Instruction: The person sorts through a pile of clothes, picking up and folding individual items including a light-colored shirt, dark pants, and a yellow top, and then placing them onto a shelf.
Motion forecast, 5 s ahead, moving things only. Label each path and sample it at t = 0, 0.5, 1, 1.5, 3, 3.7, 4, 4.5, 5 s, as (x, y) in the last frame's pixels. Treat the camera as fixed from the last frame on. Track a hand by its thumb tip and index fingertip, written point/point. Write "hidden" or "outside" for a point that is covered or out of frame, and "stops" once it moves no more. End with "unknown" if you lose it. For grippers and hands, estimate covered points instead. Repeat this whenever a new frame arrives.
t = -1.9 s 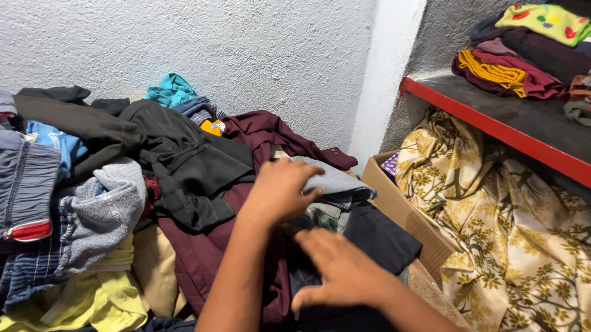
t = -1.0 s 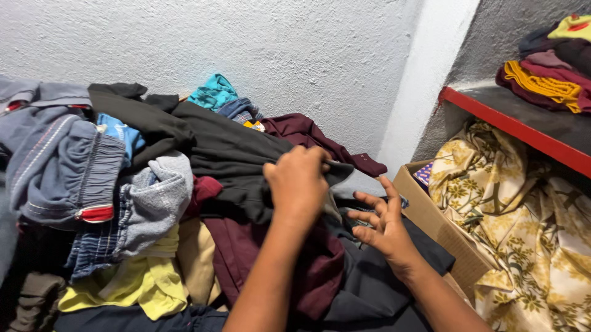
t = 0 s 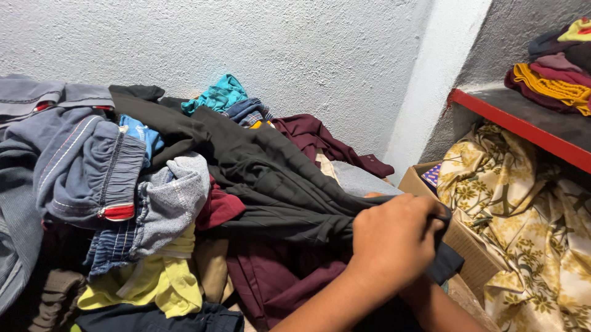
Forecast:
black pants: (286, 192) (341, 241) (467, 230) (391, 247) (399, 283) stops
light blue denim shorts: (159, 210) (159, 210) (159, 210) (159, 210) (357, 223) (384, 219) (392, 224) (459, 222) (527, 290)
crimson red garment: (220, 207) (220, 207) (220, 207) (220, 207) (208, 182) (232, 180) (246, 189) stops
left hand: (439, 224)/(437, 217) (522, 322)/(520, 304) (445, 240)/(437, 202) (381, 232)/(376, 190) (272, 188)/(262, 182) (313, 189)/(304, 177) (362, 213)/(357, 188) (353, 231)/(357, 205) (398, 221)/(431, 172)
right hand: (412, 216)/(378, 199) (469, 238)/(451, 209) (465, 250)/(471, 207) (406, 256)/(383, 214) (372, 265)/(392, 190) (433, 233)/(421, 204) (400, 235)/(421, 191) (505, 201)/(517, 185) (554, 258)/(523, 239)

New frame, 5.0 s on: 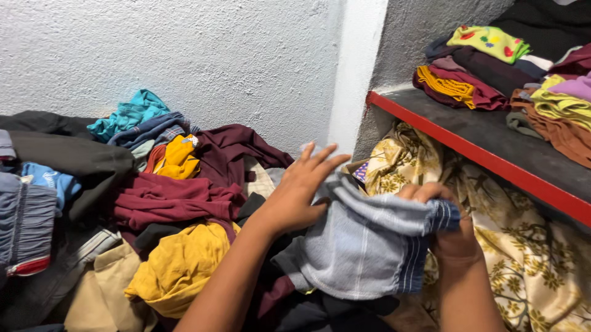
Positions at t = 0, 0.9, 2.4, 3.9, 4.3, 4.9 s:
light blue denim shorts: (365, 242) (376, 151) (310, 215) (295, 188) (312, 251) (329, 250)
left hand: (326, 207)/(345, 159) (228, 182)/(227, 163) (242, 212)/(244, 181) (203, 203)/(219, 177) (261, 289)/(264, 269) (333, 300)/(330, 252)
right hand: (438, 215)/(419, 203) (527, 23)/outside (391, 204)/(412, 183) (389, 188)/(389, 176) (398, 251)/(383, 238) (423, 254)/(396, 226)

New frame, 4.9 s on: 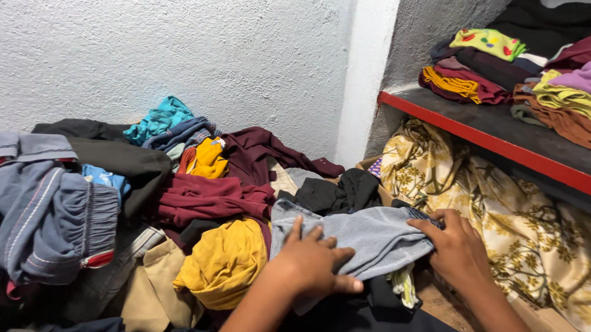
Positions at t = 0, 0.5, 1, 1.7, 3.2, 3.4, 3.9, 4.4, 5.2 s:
light blue denim shorts: (356, 242) (347, 241) (358, 239) (361, 234) (356, 235) (358, 238) (362, 205) (560, 218) outside
left hand: (358, 290)/(350, 247) (280, 212)/(277, 195) (351, 262)/(342, 214) (344, 271)/(338, 244) (328, 248)/(318, 164) (339, 230)/(340, 199) (336, 202)/(323, 180) (399, 254)/(384, 200) outside
right hand: (436, 247)/(410, 222) (422, 222)/(428, 213) (408, 271)/(426, 215) (397, 208)/(416, 185) (375, 222)/(380, 171) (378, 210)/(377, 175) (369, 224)/(347, 205) (534, 236)/(506, 221) outside

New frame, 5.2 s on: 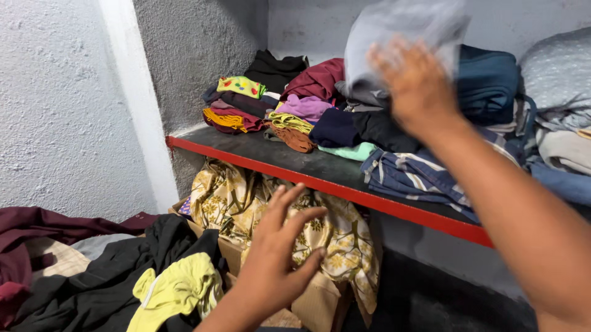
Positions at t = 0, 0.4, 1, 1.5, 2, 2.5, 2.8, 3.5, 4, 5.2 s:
light blue denim shorts: (402, 46) (370, 108) (339, 113) (336, 119) (334, 123) (308, 119) (308, 119) hidden hidden hidden
pale yellow top: (177, 290) (177, 290) (177, 290) (177, 290) (177, 290) (177, 290) (177, 290) (178, 297) (170, 293) (94, 255)
left hand: (321, 252)/(322, 211) (319, 257)/(321, 223) (312, 256)/(314, 229) (292, 246)/(294, 221) (285, 257)/(288, 230) (268, 258)/(277, 226) (188, 279)/(196, 226) (129, 303)/(129, 268) (145, 286)/(146, 267) outside
right hand: (400, 82)/(375, 54) (372, 146)/(367, 107) (320, 119)/(330, 125) (315, 134)/(322, 108) (322, 139)/(351, 121) (292, 113)/(301, 97) (217, 235)/(210, 210) (147, 283)/(137, 269) (164, 244)/(166, 240) (190, 233)/(176, 220)

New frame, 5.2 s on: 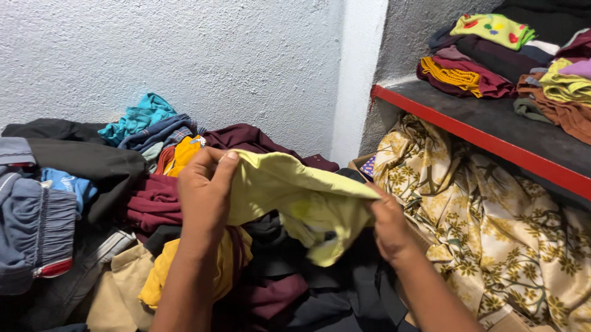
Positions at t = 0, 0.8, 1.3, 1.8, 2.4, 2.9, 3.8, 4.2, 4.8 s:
pale yellow top: (300, 198) (342, 213) (332, 177) (315, 226) (303, 245) (304, 261) (323, 236) (332, 242) (326, 220)
left hand: (235, 152)/(240, 159) (262, 195)/(274, 177) (231, 171)/(246, 145) (217, 160)/(227, 148) (218, 235)/(231, 233) (305, 241)/(310, 218) (335, 218)/(335, 211) (325, 230)/(315, 181) (311, 204)/(325, 198)
right hand: (370, 203)/(359, 184) (388, 216)/(383, 205) (431, 175)/(423, 160) (422, 177)/(418, 165) (398, 247)/(387, 246) (324, 247)/(318, 213) (372, 230)/(330, 196) (375, 217)/(342, 200) (357, 252)/(326, 238)

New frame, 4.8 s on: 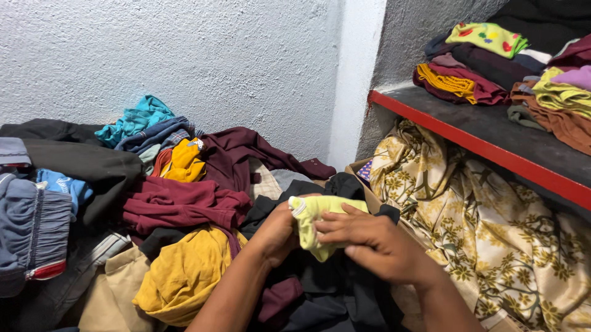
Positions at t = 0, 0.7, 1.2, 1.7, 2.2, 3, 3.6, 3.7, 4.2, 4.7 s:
pale yellow top: (323, 221) (352, 222) (412, 225) outside outside outside hidden hidden hidden hidden
dark maroon garment: (235, 159) (235, 159) (235, 159) (235, 159) (235, 159) (235, 159) (235, 159) (235, 159) (267, 259) (277, 261)
mustard yellow garment: (185, 275) (185, 275) (185, 275) (185, 275) (185, 275) (185, 275) (185, 275) (185, 275) (189, 275) (208, 273)
left hand: (308, 206)/(322, 200) (329, 232)/(332, 199) (353, 213)/(352, 195) (395, 252)/(401, 226) (399, 279)/(411, 235) (306, 257)/(310, 210) (283, 238)/(288, 202) (279, 228)/(284, 197) (264, 238)/(266, 198) (267, 230)/(263, 221)
right hand: (353, 253)/(323, 239) (357, 231)/(361, 171) (436, 229)/(411, 196) outside outside (395, 237)/(386, 207) (321, 291)/(300, 249) (314, 292)/(295, 246) (311, 249)/(311, 243) (317, 244)/(316, 230)

